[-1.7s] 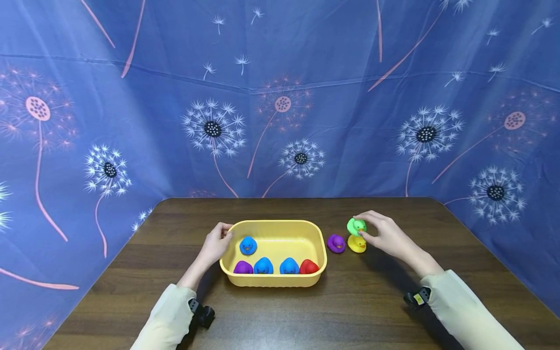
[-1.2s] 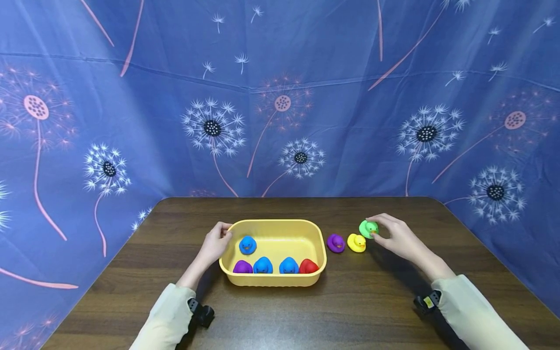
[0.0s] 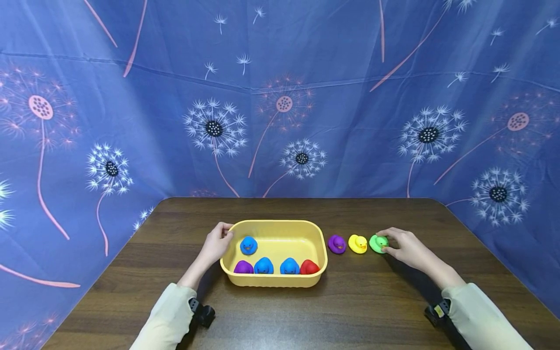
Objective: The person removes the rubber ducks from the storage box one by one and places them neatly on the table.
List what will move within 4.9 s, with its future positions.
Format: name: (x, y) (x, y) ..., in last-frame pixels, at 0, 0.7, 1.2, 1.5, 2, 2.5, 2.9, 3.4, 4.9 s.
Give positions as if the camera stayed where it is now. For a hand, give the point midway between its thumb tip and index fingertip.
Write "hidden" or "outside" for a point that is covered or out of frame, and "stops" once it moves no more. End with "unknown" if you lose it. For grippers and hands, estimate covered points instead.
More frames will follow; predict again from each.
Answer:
right hand: (387, 245) (387, 247) (388, 241) (384, 236) (365, 231) (341, 228) (319, 230) (297, 237) (253, 253)

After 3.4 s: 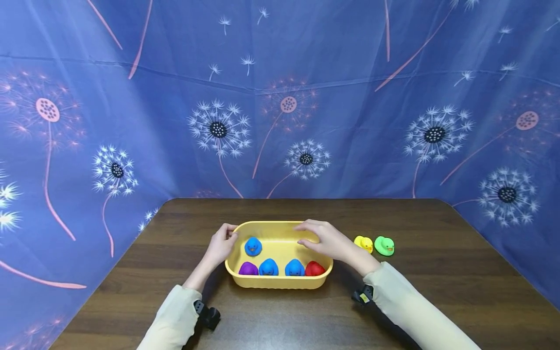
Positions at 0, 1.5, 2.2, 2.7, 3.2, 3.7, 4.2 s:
right hand: (302, 238) (257, 254) (254, 253) (254, 248) (259, 251) (264, 249) (264, 251)

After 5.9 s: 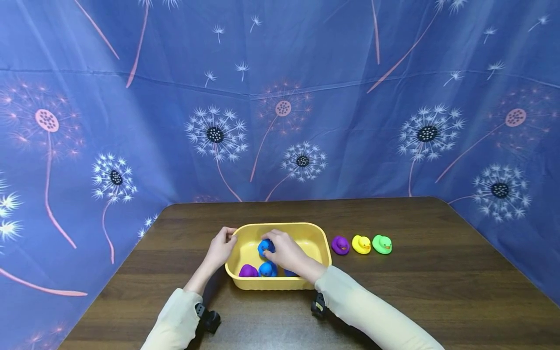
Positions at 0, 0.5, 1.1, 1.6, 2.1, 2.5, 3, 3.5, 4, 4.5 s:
blue rubber duck: (266, 249) (270, 248) (282, 246) (290, 243) (301, 237) (312, 234) (326, 232) (343, 228) (359, 227) (372, 229)
right hand: (266, 247) (272, 246) (284, 246) (293, 243) (305, 239) (317, 236) (331, 233) (350, 230) (367, 227) (382, 229)

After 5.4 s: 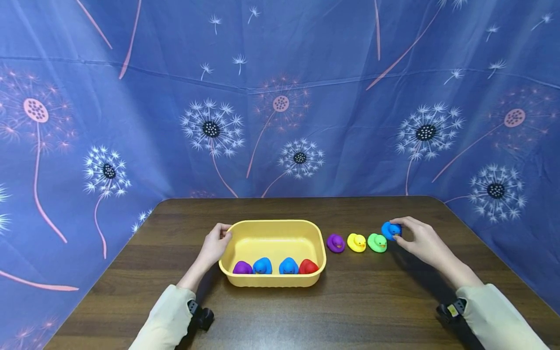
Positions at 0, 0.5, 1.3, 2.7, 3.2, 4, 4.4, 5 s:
blue rubber duck: (391, 230) (396, 238) (397, 243) stops
right hand: (400, 232) (407, 239) (406, 245) (397, 231) (377, 233) (340, 240) (323, 248) (312, 262)

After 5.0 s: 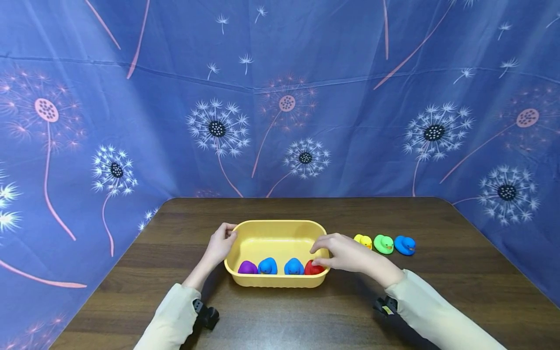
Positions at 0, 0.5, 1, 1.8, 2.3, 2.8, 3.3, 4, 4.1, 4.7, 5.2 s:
red rubber duck: (313, 267) (313, 267) (312, 267) (311, 263) (311, 264) (308, 257) (307, 251) (312, 247) (313, 246) (321, 244) (331, 244)
right hand: (318, 263) (317, 268) (318, 273) (315, 267) (319, 269) (313, 259) (310, 250) (315, 248) (318, 249) (326, 249) (338, 250)

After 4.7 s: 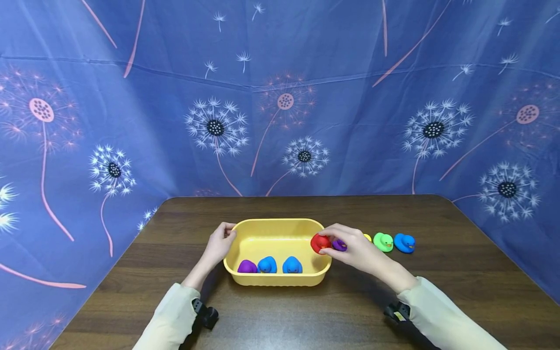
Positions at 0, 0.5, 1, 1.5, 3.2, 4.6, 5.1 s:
red rubber duck: (320, 243) (331, 243) (340, 248) (346, 256) (349, 268) stops
right hand: (325, 248) (338, 249) (348, 253) (353, 262) (356, 275) (348, 252) (330, 253)

